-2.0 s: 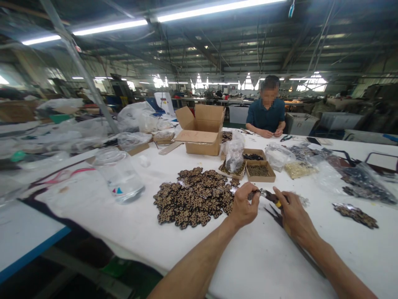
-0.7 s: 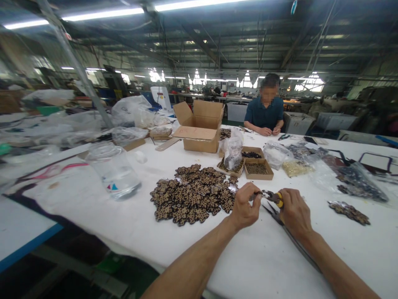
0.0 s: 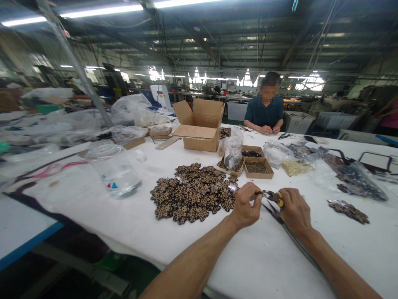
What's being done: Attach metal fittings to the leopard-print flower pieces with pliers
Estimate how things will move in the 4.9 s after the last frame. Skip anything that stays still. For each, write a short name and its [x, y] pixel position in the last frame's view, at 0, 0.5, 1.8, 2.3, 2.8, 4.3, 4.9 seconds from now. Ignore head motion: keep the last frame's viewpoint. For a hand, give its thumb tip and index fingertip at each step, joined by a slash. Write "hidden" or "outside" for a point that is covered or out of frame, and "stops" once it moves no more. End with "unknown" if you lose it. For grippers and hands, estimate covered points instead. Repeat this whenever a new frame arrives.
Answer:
yellow and black pliers: [280, 199] [280, 199] [338, 226] stops
leopard-print flower piece: hidden hidden hidden hidden [318, 188] [240, 189] [251, 197]
left hand: [262, 197]/[263, 197] [263, 196]/[263, 197] [255, 184]/[256, 181] [253, 182]/[255, 181] [255, 189]/[256, 188] [244, 187]/[241, 185] [257, 194]/[253, 192]

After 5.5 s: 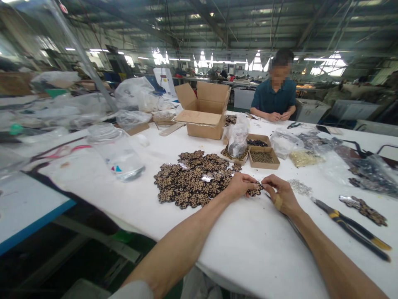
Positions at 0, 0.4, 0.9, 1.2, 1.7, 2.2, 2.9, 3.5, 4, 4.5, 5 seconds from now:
leopard-print flower piece: [255, 189] [254, 190] [256, 191] [256, 185] [259, 187] [262, 188] [258, 186] [259, 186] [259, 186] [259, 186] [262, 183]
right hand: [264, 185]/[263, 186] [268, 189]/[259, 189] [268, 189]/[259, 187] [264, 185]/[265, 191] [263, 188]/[265, 192] [267, 189]/[268, 193] [263, 183]/[264, 190] stops

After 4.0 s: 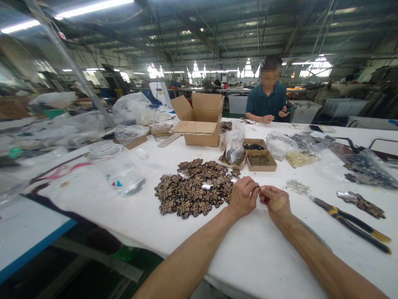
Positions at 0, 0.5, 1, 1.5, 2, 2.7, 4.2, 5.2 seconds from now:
yellow and black pliers: [344, 218] [344, 218] [344, 218] [342, 219] [341, 220] [283, 193] [331, 223] [336, 221]
left hand: [258, 189]/[260, 189] [259, 189]/[260, 189] [261, 187]/[262, 187] [253, 190]/[254, 190] [251, 192]/[255, 192] [261, 196]/[264, 195] [255, 189]/[257, 189] [261, 185]/[262, 186]
right hand: [261, 188]/[262, 192] [261, 188]/[262, 192] [263, 184]/[263, 191] [299, 189]/[302, 186] [338, 223]/[338, 215] [272, 193]/[275, 195] [326, 216]/[329, 209] [312, 190]/[310, 189]

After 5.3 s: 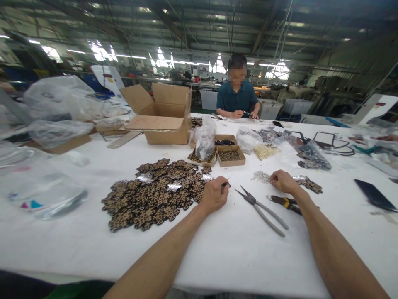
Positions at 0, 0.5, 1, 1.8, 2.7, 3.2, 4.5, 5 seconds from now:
yellow and black pliers: [291, 205] [291, 205] [291, 205] [291, 205] [292, 209] [266, 183] [241, 186] [242, 185]
leopard-print flower piece: [226, 184] [225, 190] [227, 194] [230, 196] [217, 197] [217, 193] [214, 187] [213, 187]
left hand: [226, 186]/[228, 186] [227, 191]/[228, 192] [229, 195]/[230, 196] [230, 197]/[233, 196] [220, 200]/[223, 198] [218, 196]/[221, 195] [218, 190]/[219, 187] [217, 191]/[219, 187]
right hand: [273, 183]/[272, 183] [255, 185]/[257, 187] [234, 193]/[239, 196] [234, 194]/[239, 198] [287, 213]/[288, 206] [257, 185]/[253, 177] [245, 190]/[235, 175] [246, 189]/[238, 179]

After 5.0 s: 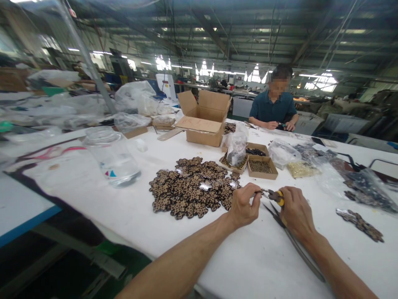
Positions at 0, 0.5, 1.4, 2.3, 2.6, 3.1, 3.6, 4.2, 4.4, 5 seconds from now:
yellow and black pliers: [280, 199] [281, 200] [281, 201] [351, 234] [359, 244] [355, 252] stops
leopard-print flower piece: hidden hidden hidden hidden hidden [377, 216] [354, 211] [274, 199] [264, 196] [248, 184]
left hand: [260, 197]/[263, 194] [261, 198]/[264, 195] [262, 200]/[265, 196] [229, 181]/[229, 173] [257, 184]/[257, 181] [270, 187]/[272, 186] [263, 190]/[267, 189] [273, 199]/[271, 197] [262, 191]/[260, 193] [249, 181]/[245, 178]
right hand: [287, 204]/[279, 191] [285, 200]/[280, 194] [285, 204]/[279, 195] [366, 245]/[360, 234] [354, 240]/[342, 227] [376, 214]/[379, 216] [350, 210]/[358, 213] [276, 194]/[276, 190] [269, 190]/[267, 188] [258, 196]/[257, 195]

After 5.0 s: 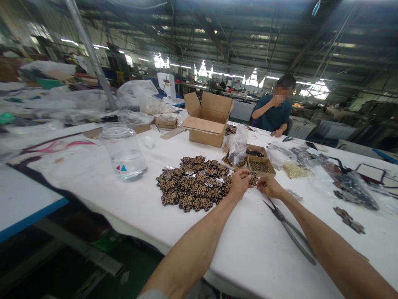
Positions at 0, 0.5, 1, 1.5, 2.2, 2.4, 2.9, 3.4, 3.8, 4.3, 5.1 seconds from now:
leopard-print flower piece: [252, 179] [262, 186] [274, 192] [274, 192] [274, 193] [275, 192] [281, 196] [284, 198] [280, 196] [279, 199] [276, 199]
left hand: [254, 176]/[250, 173] [267, 186]/[264, 184] [277, 193]/[278, 191] [278, 194]/[281, 193] [273, 193]/[275, 195] [277, 192]/[279, 193] [280, 196]/[283, 198] [287, 199]/[289, 198] [285, 198]/[283, 198] [286, 196]/[282, 197] [283, 193]/[281, 194]
right hand: [261, 189]/[260, 189] [273, 185]/[274, 187] [285, 189]/[283, 188] [282, 191]/[281, 190] [281, 193]/[277, 194] [282, 194]/[279, 192] [288, 200]/[285, 198] [292, 198]/[290, 196] [291, 199]/[287, 198] [287, 193]/[286, 197] [288, 190]/[284, 192]

